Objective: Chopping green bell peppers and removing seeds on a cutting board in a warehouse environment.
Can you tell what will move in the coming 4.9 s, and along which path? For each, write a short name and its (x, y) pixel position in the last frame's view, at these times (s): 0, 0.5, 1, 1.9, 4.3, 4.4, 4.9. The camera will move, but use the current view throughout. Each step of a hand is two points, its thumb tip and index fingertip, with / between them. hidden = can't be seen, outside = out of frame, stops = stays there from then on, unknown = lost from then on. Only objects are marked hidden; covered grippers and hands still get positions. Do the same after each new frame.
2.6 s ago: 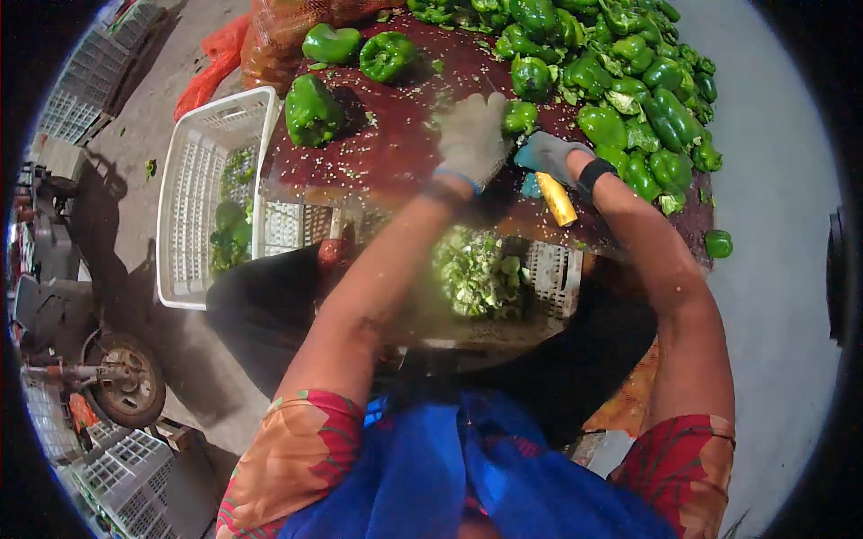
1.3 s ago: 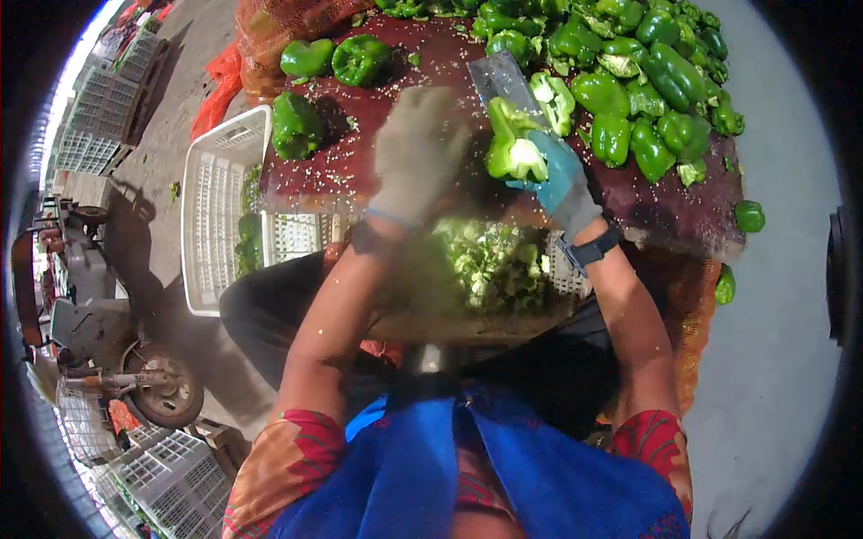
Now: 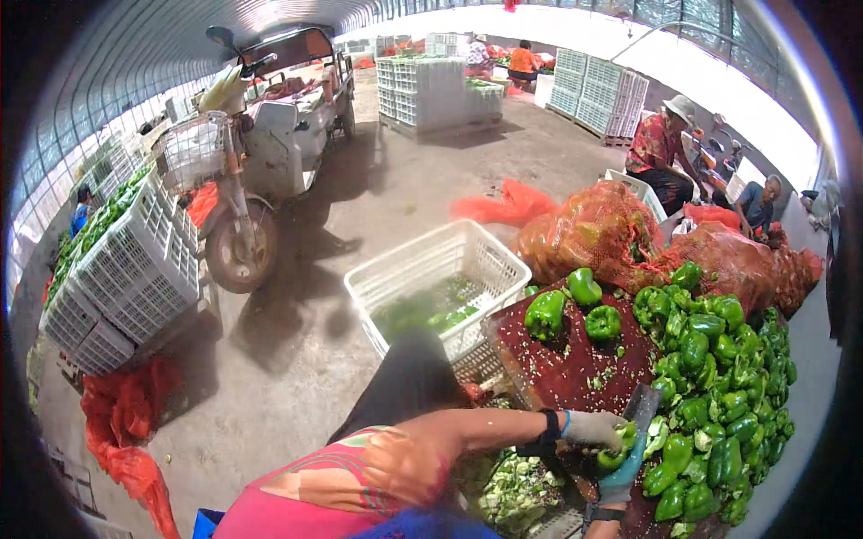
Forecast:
green bell pepper: (618, 447) (601, 417) (611, 429) (635, 429) (599, 422) (598, 422) (607, 414)
left hand: (617, 449)/(620, 445) (593, 417)/(603, 418) (599, 416)/(608, 406) (638, 423)/(641, 426) (589, 392)/(593, 394) (600, 406)/(600, 405) (584, 399)/(588, 400)
right hand: (635, 443)/(628, 428) (622, 427)/(605, 414) (637, 439)/(623, 426) (652, 441)/(642, 427) (619, 413)/(600, 411) (616, 413)/(601, 411) (625, 411)/(610, 404)

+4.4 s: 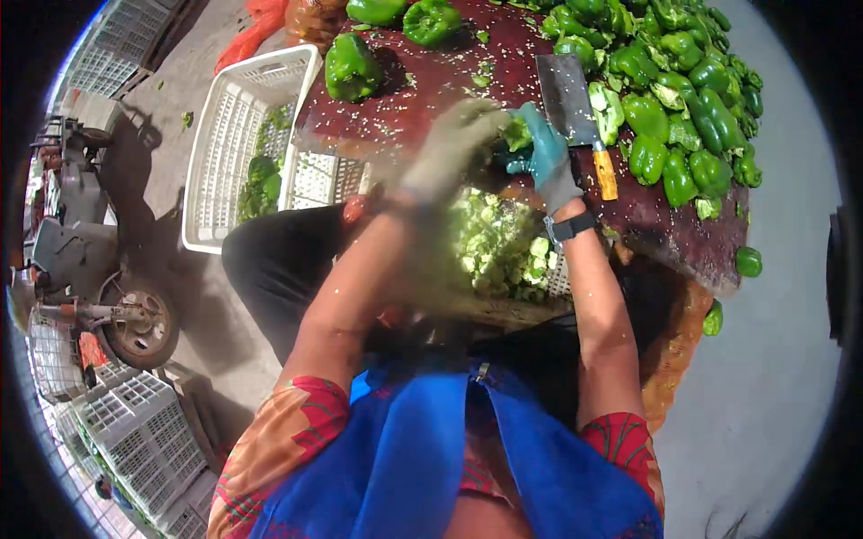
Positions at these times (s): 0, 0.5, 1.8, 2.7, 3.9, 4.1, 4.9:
cleaver with yellow handle: (573, 113) (573, 113) (573, 113) (573, 113) (566, 131) (565, 133) (489, 98)
green bell pepper: (516, 132) (520, 115) (535, 162) hidden hidden hidden hidden
round green bell pepper: (431, 23) (431, 23) (431, 23) (431, 23) (428, 48) (435, 55) (457, 106)
left hand: (499, 117)/(500, 111) (472, 119)/(480, 115) (547, 189)/(552, 149) (331, 96)/(338, 93) (435, 47)/(430, 45) (457, 62)/(423, 36) (455, 131)/(429, 96)
right hand: (530, 107)/(509, 114) (540, 98)/(514, 100) (547, 158)/(548, 127) (581, 150)/(570, 128) (571, 167)/(560, 172) (571, 164)/(556, 165) (498, 157)/(503, 150)

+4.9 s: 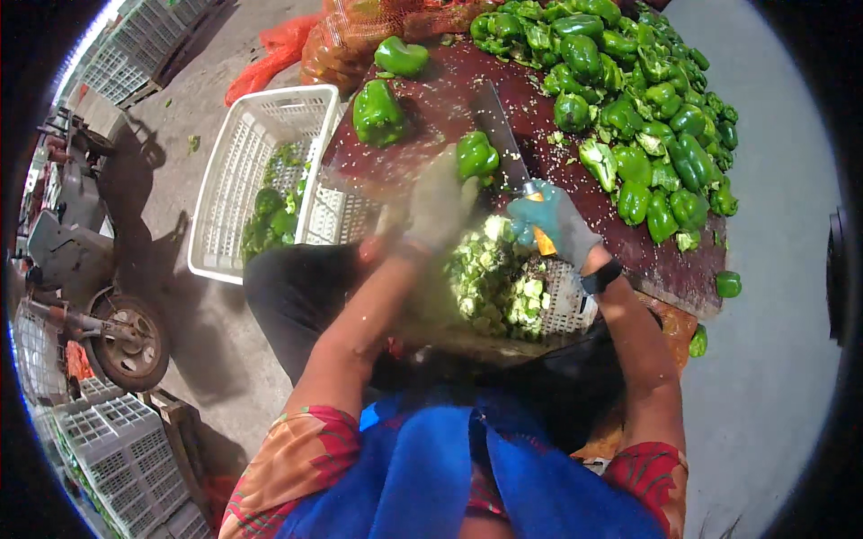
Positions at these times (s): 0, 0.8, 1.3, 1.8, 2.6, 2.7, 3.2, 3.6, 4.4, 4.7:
cleaver with yellow handle: (507, 151) (564, 125) (549, 102) (510, 102) (482, 146) (476, 134) (546, 113) (566, 82) (525, 118) (457, 74)
round green bell pepper: (475, 156) (530, 166) (530, 166) hidden hidden hidden hidden hidden hidden hidden
large green bell pepper: (378, 113) (378, 113) (430, 109) (463, 143) (452, 119) (446, 116) (443, 100) (508, 112) stops
tapered green bell pepper: (401, 57) (401, 57) (401, 57) (401, 57) (401, 57) (401, 57) (401, 57) (405, 57) (434, 103) (423, 114)
left hand: (472, 179)/(451, 146) (500, 122)/(477, 97) (454, 119)/(396, 89) (468, 174)/(439, 124) (454, 147)/(441, 126) (447, 142)/(433, 124) (453, 105)/(462, 117) (409, 40)/(390, 36) (460, 126)/(432, 105) (428, 143)/(411, 109)
right hand: (514, 203)/(517, 197) (562, 162)/(567, 159) (553, 143)/(546, 144) (524, 137)/(522, 148) (472, 164)/(481, 167) (475, 157)/(479, 171) (543, 121)/(537, 133) (559, 116)/(553, 128) (528, 153)/(523, 162) (473, 102)/(470, 116)

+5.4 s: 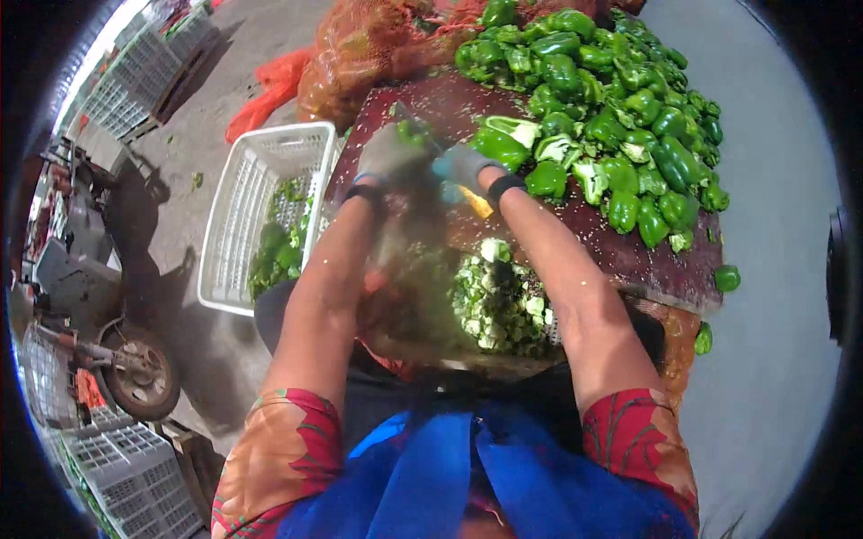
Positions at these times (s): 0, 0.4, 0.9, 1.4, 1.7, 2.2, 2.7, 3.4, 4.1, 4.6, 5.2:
cleaver with yellow handle: (431, 146) (478, 140) (551, 122) (713, 252) (711, 258) (629, 228) (628, 212) (590, 221) (706, 231) (659, 223) (636, 224)
tapered green bell pepper: (411, 135) (380, 154) (441, 115) (429, 101) stops
glossy green bell pepper: (623, 212) (623, 212) (623, 212) (624, 204) (579, 177) (575, 215) (571, 213) (544, 161) stops
green bell pepper: (619, 175) (619, 175) (619, 175) (619, 175) (619, 175) (619, 175) (619, 175) (619, 175) (624, 175) (619, 194) (615, 201)
left hand: (432, 153)/(417, 138) (380, 151)/(388, 145) (446, 123)/(418, 107) (633, 227)/(640, 222) (593, 213)/(606, 199) (600, 218)/(575, 201) (566, 236)/(560, 193) (532, 189)/(514, 160) (616, 193)/(620, 157) (615, 208)/(610, 174) (606, 218)/(607, 180)
right hand: (436, 166)/(447, 168) (467, 152)/(458, 158) (533, 158)/(519, 160) (687, 267)/(676, 267) (697, 272)/(682, 273) (614, 254)/(607, 263) (615, 243)/(607, 252) (581, 242)/(575, 250) (687, 246)/(674, 247) (642, 246)/(633, 253) (615, 239)/(612, 250)

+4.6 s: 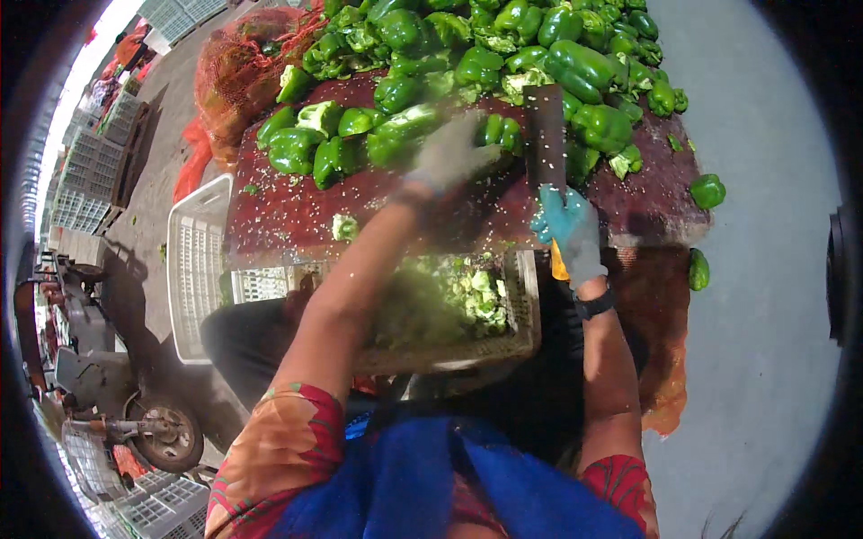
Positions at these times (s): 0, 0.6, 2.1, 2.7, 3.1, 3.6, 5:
cleaver with yellow handle: (546, 151) (523, 164) (630, 198) (612, 204) stops
green bell pepper: (498, 133) (492, 144) (431, 145) (463, 136) (469, 137) (487, 122) (467, 116)
green bell pepper half: hidden hidden hidden (399, 138) (415, 157) (346, 178) (200, 315)
left hand: (498, 153)/(483, 115) (493, 168)/(478, 124) (406, 122)/(418, 120) (419, 152)/(429, 139) (437, 158)/(426, 138) (388, 197)/(370, 162) (231, 241)/(214, 228)
right hand: (545, 186)/(540, 198) (515, 188)/(517, 202) (614, 179)/(597, 182) (492, 137)/(481, 131) (496, 127)/(471, 124) (498, 126)/(478, 120) (485, 125)/(450, 117)

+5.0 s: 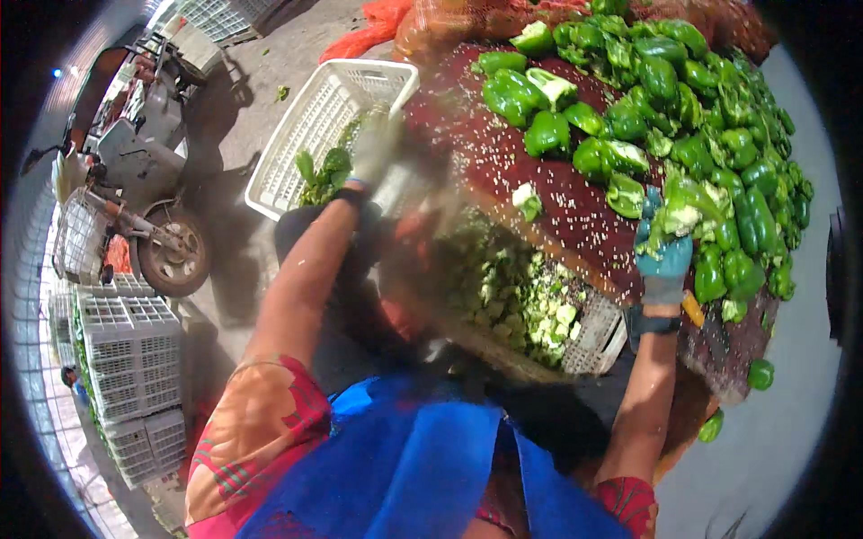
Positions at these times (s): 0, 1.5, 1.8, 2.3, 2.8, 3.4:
green bell pepper: (692, 209) (686, 224) (675, 220) (649, 213) (646, 215) hidden
left hand: (406, 131)/(393, 108) (527, 185)/(531, 164) (580, 327)/(589, 306) (638, 239)/(633, 187) (617, 245)/(627, 207) (606, 195)/(603, 171)
right hand: (684, 218)/(667, 190) (684, 231)/(665, 204) (675, 228)/(657, 207) (646, 228)/(633, 229) (647, 232)/(637, 224) (668, 226)/(646, 221)

